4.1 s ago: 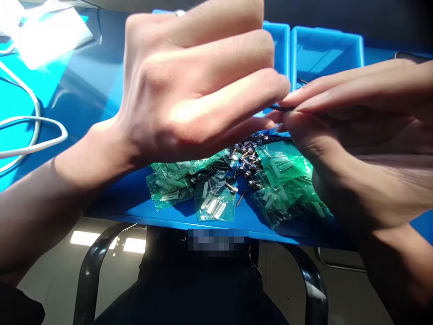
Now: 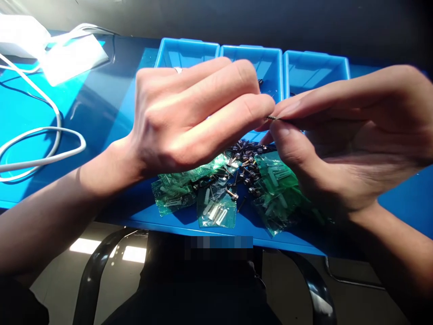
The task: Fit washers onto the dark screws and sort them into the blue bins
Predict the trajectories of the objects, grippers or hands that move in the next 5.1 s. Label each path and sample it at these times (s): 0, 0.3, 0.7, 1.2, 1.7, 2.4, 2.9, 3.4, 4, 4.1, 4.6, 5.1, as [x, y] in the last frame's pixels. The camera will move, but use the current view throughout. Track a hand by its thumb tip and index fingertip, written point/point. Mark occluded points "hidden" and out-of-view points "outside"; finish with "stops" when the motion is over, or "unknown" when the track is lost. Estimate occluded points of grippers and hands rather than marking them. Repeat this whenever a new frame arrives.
dark screw: [272, 117] [269, 119] [267, 118] [260, 120] hidden hidden hidden hidden hidden hidden hidden hidden
left hand: [238, 127]/[265, 104] [240, 136]/[274, 99] [237, 132]/[253, 108] [245, 135]/[255, 111] [225, 93]/[227, 86] [228, 118]/[235, 91] [257, 123]/[255, 108] [227, 93]/[230, 96] [201, 24]/[208, 63] [203, 19]/[208, 64] [199, 6]/[204, 61] [205, 22]/[204, 68]
right hand: [272, 125]/[271, 108] [278, 124]/[266, 118] [274, 123]/[263, 114] [277, 122]/[265, 117] [262, 142]/[249, 119] [248, 148]/[239, 145] [279, 121]/[272, 111] unknown

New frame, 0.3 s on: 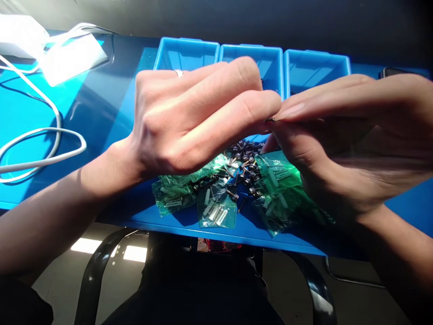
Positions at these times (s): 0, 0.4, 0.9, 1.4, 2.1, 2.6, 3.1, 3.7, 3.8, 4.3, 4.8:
dark screw: [270, 120] [268, 119] [261, 121] hidden hidden hidden hidden hidden hidden hidden hidden
left hand: [241, 137]/[275, 100] [237, 133]/[254, 108] [246, 136]/[256, 111] [226, 93]/[227, 86] [228, 119]/[235, 91] [258, 124]/[256, 108] [227, 94]/[230, 97] [201, 24]/[208, 64] [203, 19]/[208, 64] [199, 6]/[204, 61] [205, 22]/[205, 68]
right hand: [279, 124]/[267, 118] [276, 124]/[264, 115] [278, 123]/[266, 117] [263, 143]/[250, 120] [248, 148]/[239, 146] [281, 122]/[273, 112] unknown

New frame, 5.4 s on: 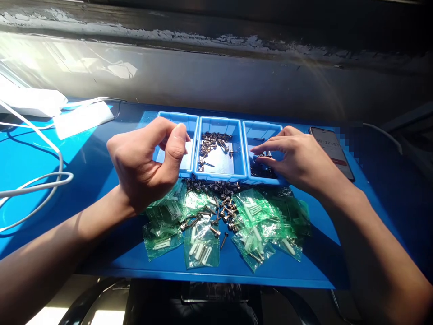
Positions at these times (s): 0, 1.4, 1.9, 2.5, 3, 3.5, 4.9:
left hand: [183, 130]/[188, 144] [189, 134]/[185, 153] [201, 151]/[198, 157] [201, 153]/[200, 160] [202, 161]/[205, 163] [201, 182]/[206, 164] [203, 179]/[204, 170]

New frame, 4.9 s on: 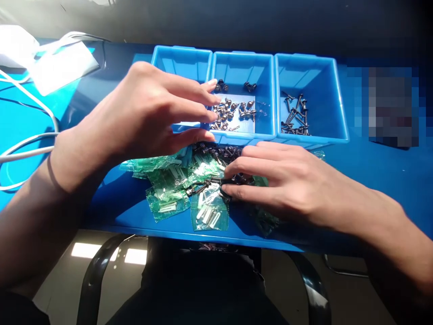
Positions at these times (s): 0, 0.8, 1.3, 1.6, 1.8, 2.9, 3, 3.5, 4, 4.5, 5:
dark screw: hidden [251, 137] [252, 130] [280, 102] [293, 90] hidden hidden hidden hidden hidden hidden
left hand: [213, 137]/[214, 126] [217, 158]/[253, 129] [212, 146]/[231, 127] [219, 137]/[227, 121] [225, 123]/[216, 116] [211, 137]/[209, 107] [212, 138]/[209, 108] [229, 130]/[209, 101] [231, 117]/[207, 106] [228, 115]/[204, 111] [220, 120]/[207, 118]
right hand: [240, 188]/[227, 188] [259, 141]/[244, 139] [273, 151]/[254, 130] unknown

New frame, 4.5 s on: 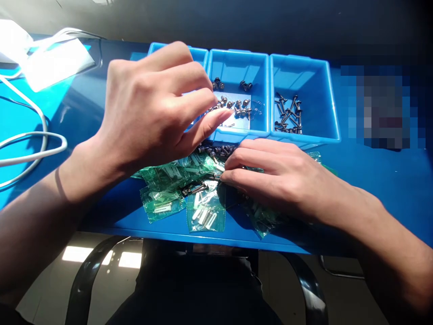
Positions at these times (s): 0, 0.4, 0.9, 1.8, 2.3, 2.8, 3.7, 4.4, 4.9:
left hand: [224, 113]/[201, 110] [217, 118]/[204, 117] [202, 304]/[231, 299] [213, 276]/[209, 259] [224, 281]/[225, 236] [228, 106]/[210, 104] [201, 134]/[216, 120] unknown
right hand: [232, 178]/[227, 179] [233, 174]/[229, 174] [243, 157]/[232, 159] [244, 155]/[232, 158] [253, 151]/[234, 152] [269, 144]/[254, 138] [263, 130]/[254, 130] [232, 176]/[216, 164] [231, 174]/[224, 171]

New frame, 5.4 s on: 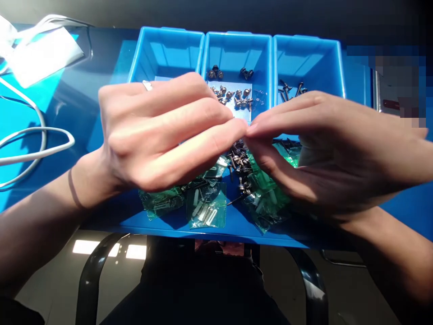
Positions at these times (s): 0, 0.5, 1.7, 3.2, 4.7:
left hand: [210, 162]/[244, 124] [218, 198]/[249, 121] [204, 121]/[205, 104] [205, 134]/[210, 111] [236, 188]/[266, 100]
right hand: [245, 139]/[231, 145] [264, 129]/[252, 121] [275, 128]/[260, 106] [258, 130]/[252, 129] unknown

